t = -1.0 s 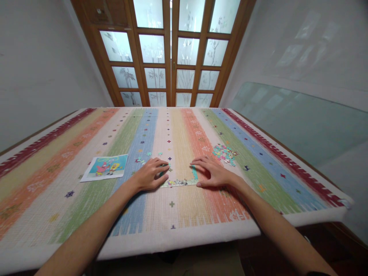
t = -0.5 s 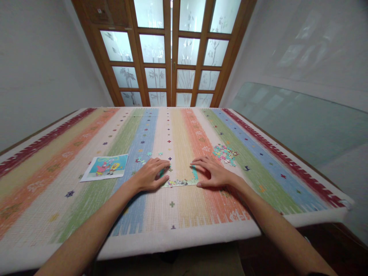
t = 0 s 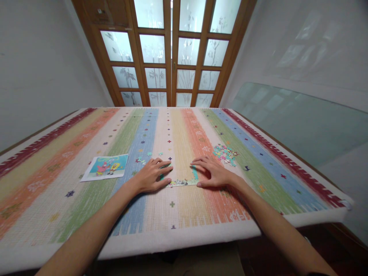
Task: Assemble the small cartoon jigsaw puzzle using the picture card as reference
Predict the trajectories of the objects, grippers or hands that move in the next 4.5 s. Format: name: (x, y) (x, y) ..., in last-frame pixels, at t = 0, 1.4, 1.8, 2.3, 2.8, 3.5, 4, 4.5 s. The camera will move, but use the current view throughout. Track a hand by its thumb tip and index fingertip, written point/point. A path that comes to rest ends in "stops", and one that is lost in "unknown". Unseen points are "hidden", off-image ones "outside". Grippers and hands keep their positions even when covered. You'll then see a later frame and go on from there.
left hand: (170, 180)/(173, 171) (170, 182)/(174, 171) (167, 181)/(171, 165) (167, 183)/(166, 172) (166, 181)/(167, 173) (142, 166)/(144, 163) stops
right hand: (198, 186)/(189, 167) (198, 187)/(189, 168) (198, 187)/(190, 166) (191, 175)/(186, 163) (172, 168)/(171, 165) stops

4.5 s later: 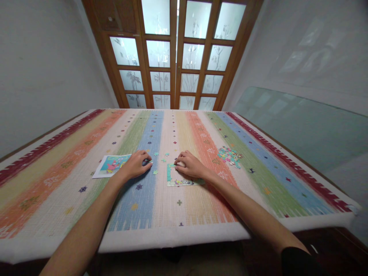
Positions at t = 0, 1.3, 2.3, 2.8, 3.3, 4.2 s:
small turquoise puzzle piece: hidden (141, 157) (163, 168) (175, 164) stops
left hand: (151, 164)/(151, 163) (138, 159)/(144, 157) (162, 169)/(161, 169) (173, 166)/(174, 166) (172, 172)/(175, 172) (153, 164)/(156, 158)

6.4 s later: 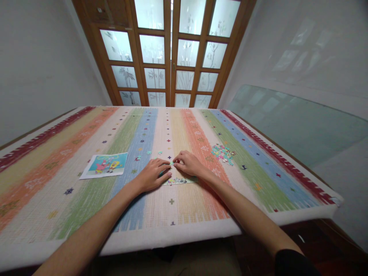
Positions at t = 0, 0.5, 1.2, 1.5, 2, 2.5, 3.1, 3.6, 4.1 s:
small turquoise puzzle piece: (160, 153) (160, 153) (158, 152) (169, 154) (177, 160) (177, 164) stops
left hand: (171, 175)/(172, 171) (168, 169)/(170, 166) (160, 154)/(159, 154) (167, 154)/(167, 155) (173, 159)/(175, 160) (165, 183)/(168, 163) (166, 183)/(168, 162) (166, 184)/(167, 162) (160, 171)/(161, 155)
right hand: (175, 164)/(173, 164) (186, 157)/(180, 157) (195, 156)/(188, 158) (189, 158)/(184, 157) (180, 161)/(178, 160) (179, 166)/(177, 166) (181, 167)/(178, 168) stops

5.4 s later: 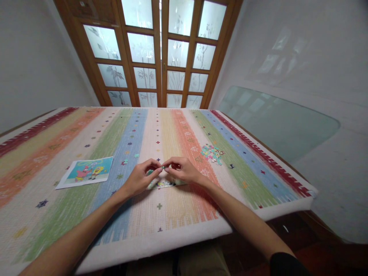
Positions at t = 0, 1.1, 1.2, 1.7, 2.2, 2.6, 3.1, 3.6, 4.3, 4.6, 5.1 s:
small patterned puzzle piece: (163, 167) (171, 162) (170, 163) (170, 165) (171, 165) (170, 165) (170, 165) (170, 165) hidden hidden hidden
small turquoise puzzle piece: (137, 156) (137, 156) (137, 156) (137, 156) (137, 156) (137, 156) (137, 157) (141, 161) (162, 174) (172, 165) (175, 164)
left hand: (162, 169)/(162, 170) (137, 164)/(138, 160) (137, 164)/(139, 159) (137, 164)/(139, 162) (137, 164)/(139, 161) (135, 162)/(134, 154) (137, 162)/(138, 153) (142, 163)/(140, 162) (162, 176)/(159, 176) (137, 162)/(138, 154) (128, 161)/(128, 163)
right hand: (166, 170)/(162, 169) (174, 163)/(169, 162) (174, 163)/(168, 163) (173, 165)/(172, 168) (172, 165)/(172, 166) (175, 161)/(173, 163) (181, 156)/(177, 158) (183, 157)/(179, 158) (164, 177)/(161, 178) (172, 167)/(170, 169) (176, 164)/(174, 166)

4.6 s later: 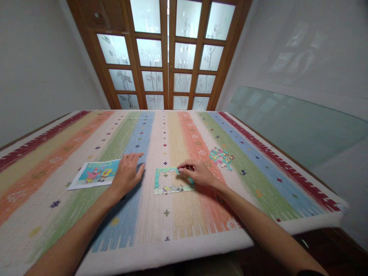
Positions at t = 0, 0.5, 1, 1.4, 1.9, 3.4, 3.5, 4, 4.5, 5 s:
small patterned puzzle piece: (134, 164) (135, 162) (160, 170) (173, 179) (189, 163) (187, 167) hidden hidden hidden hidden
left hand: (144, 165)/(145, 157) (136, 164)/(135, 165) (160, 173)/(161, 170) (171, 181)/(168, 182) (166, 194)/(170, 178) (159, 192)/(162, 168) (157, 192)/(160, 167) stops
right hand: (180, 171)/(177, 173) (183, 168)/(181, 170) (180, 169)/(178, 171) (174, 179)/(174, 180) (190, 162)/(188, 162) (189, 175)/(185, 166) (191, 184)/(183, 167) (193, 192)/(186, 161) (191, 190)/(184, 163) (195, 192)/(186, 164)

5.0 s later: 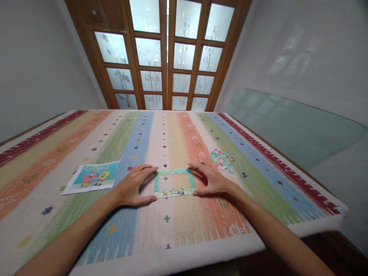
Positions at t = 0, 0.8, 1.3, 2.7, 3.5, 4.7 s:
right hand: (195, 195)/(187, 166) (194, 191)/(186, 168) (192, 188)/(185, 173) (195, 190)/(188, 169) stops

